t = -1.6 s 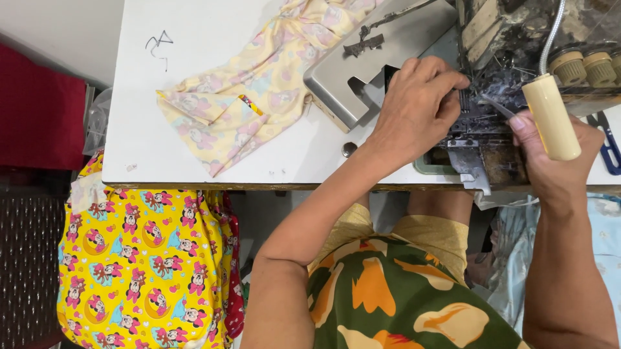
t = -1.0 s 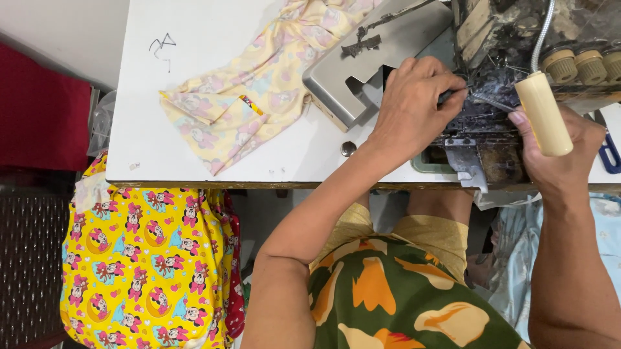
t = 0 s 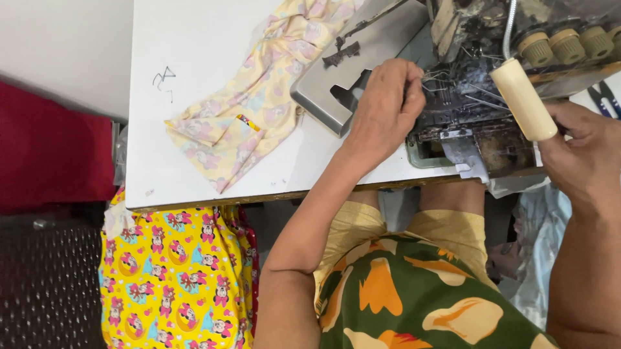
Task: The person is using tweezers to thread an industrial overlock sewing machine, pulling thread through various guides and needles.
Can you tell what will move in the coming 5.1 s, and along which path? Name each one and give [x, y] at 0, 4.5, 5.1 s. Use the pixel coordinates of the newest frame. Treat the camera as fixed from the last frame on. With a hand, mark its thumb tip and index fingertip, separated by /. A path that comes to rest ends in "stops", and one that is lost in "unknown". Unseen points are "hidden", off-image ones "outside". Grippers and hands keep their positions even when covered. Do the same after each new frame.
thin white thread: [434, 76] hidden [484, 70]
left hand: [411, 89]/[411, 96] [505, 79]/[498, 82] [471, 77]/[476, 72]

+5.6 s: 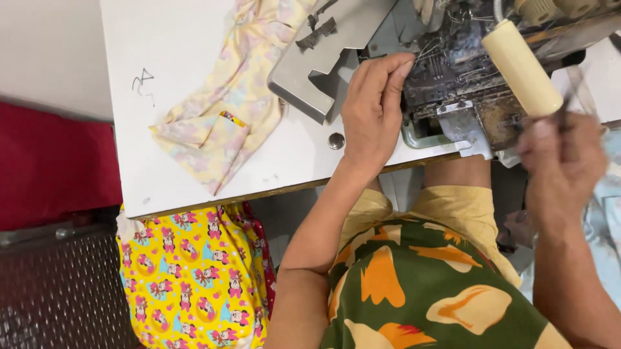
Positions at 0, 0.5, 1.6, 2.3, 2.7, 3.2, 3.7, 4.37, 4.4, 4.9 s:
metal tweezers: [564, 107] [483, 87] [394, 139] [424, 195] [501, 151] [476, 158] [513, 135] [501, 295] [499, 290] [479, 236]
thin white thread: [423, 52] [410, 62] [388, 113] [391, 99] [413, 113] [424, 127] [424, 94] [415, 94] stops
left hand: [403, 74]/[413, 62] [392, 87]/[400, 78] [361, 156]/[369, 148] [387, 147]/[406, 129] [372, 116]/[392, 116] [398, 139]/[420, 130] [429, 154]/[438, 125] [411, 138]/[427, 129] [411, 136]/[427, 128] [416, 135]/[429, 128]
right hand: [545, 119]/[540, 118] [492, 111]/[505, 97] [397, 132]/[385, 125] [403, 164]/[395, 171] [462, 140]/[459, 144] [432, 136]/[439, 146] [441, 132]/[448, 130] [471, 315]/[455, 310] [517, 336]/[504, 320] [473, 341]/outside

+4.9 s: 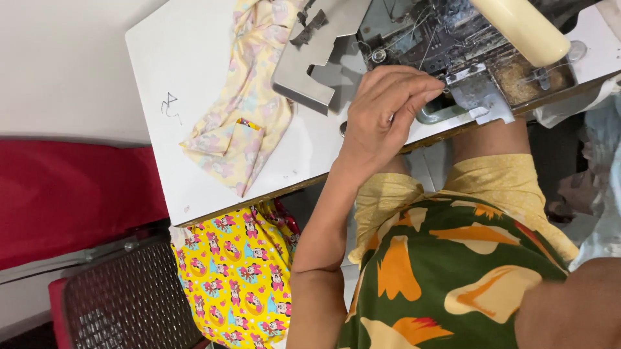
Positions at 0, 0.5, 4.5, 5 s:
metal tweezers: [501, 187] [482, 150] hidden hidden
thin white thread: [427, 53] [421, 51] [429, 36] [433, 38]
left hand: [428, 95]/[440, 88] [406, 104]/[438, 88] [422, 57]/[421, 44] [423, 61]/[423, 49]
right hand: [504, 285]/[521, 299] [447, 105]/[453, 92] unknown

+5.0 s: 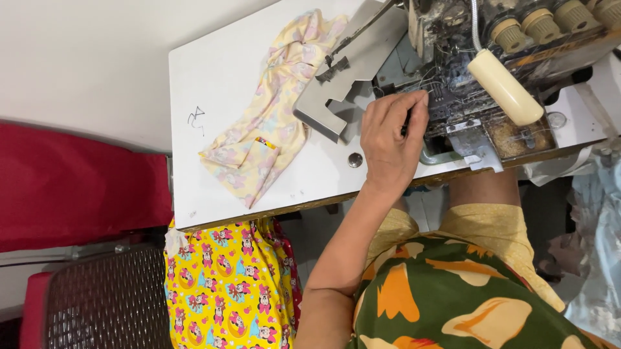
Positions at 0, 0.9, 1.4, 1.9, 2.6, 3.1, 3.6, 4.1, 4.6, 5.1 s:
metal tweezers: hidden [454, 134] [447, 121] [449, 112] [457, 121] [452, 119] [452, 115] [456, 107] [451, 103] [449, 101]
left hand: [422, 103]/[422, 94] [430, 106]/[428, 95] [433, 105]/[423, 100] [430, 110]/[421, 89] [436, 100]/[438, 97] [434, 92]/[437, 94] [420, 84]/[431, 88] [422, 93]/[431, 77] [418, 90]/[429, 74] [417, 89]/[428, 74]

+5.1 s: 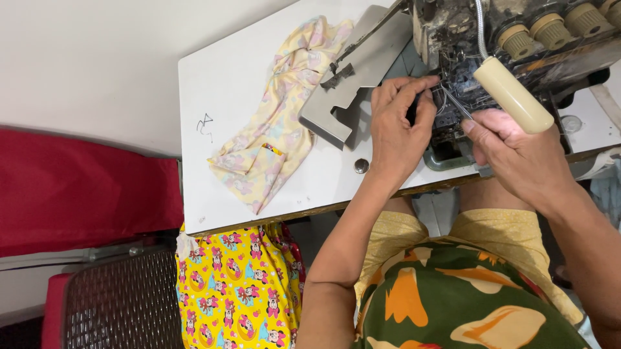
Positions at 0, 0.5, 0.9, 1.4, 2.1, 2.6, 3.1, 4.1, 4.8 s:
metal tweezers: [460, 107] [461, 106] [460, 107] [461, 107] [465, 109] hidden hidden [452, 125] [443, 119]
cream gooseneck lamp: [513, 95] [513, 95] [513, 95] [513, 95] [513, 95] [521, 97] [475, 87] [462, 95] [462, 95]
thin white thread: [441, 98] [441, 97] [442, 97] [444, 98] [448, 95] hidden hidden [432, 116] [420, 108]
left hand: [426, 96]/[437, 79] [426, 95]/[437, 79] [428, 97]/[437, 79] [428, 98]/[439, 80] [431, 95]/[434, 78] [544, 112]/[565, 96] [483, 108]/[510, 91] [420, 109]/[432, 104] [414, 99]/[416, 107]
right hand: [467, 122]/[480, 159] [468, 121]/[482, 162] [468, 121]/[480, 160] [468, 122]/[478, 156] [473, 128]/[487, 151] [476, 149]/[488, 144] [481, 134]/[494, 163] [463, 147]/[464, 147] [454, 140]/[464, 139]

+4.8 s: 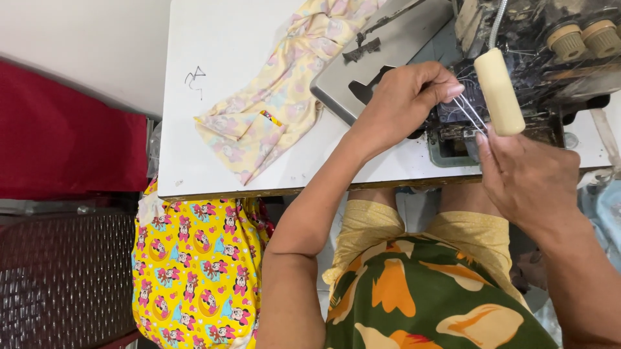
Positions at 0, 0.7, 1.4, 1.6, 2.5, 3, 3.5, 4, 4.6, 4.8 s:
left hand: [460, 86]/[454, 96] [436, 72]/[446, 79] [443, 90]/[455, 75] stops
right hand: [478, 138]/[490, 138] [481, 132]/[491, 150] [468, 130]/[472, 170] [465, 131]/[469, 170] [469, 127]/[464, 143] [470, 127]/[465, 148] [469, 129]/[467, 169] [468, 129]/[466, 166] [469, 127]/[465, 150] [470, 127]/[466, 162]

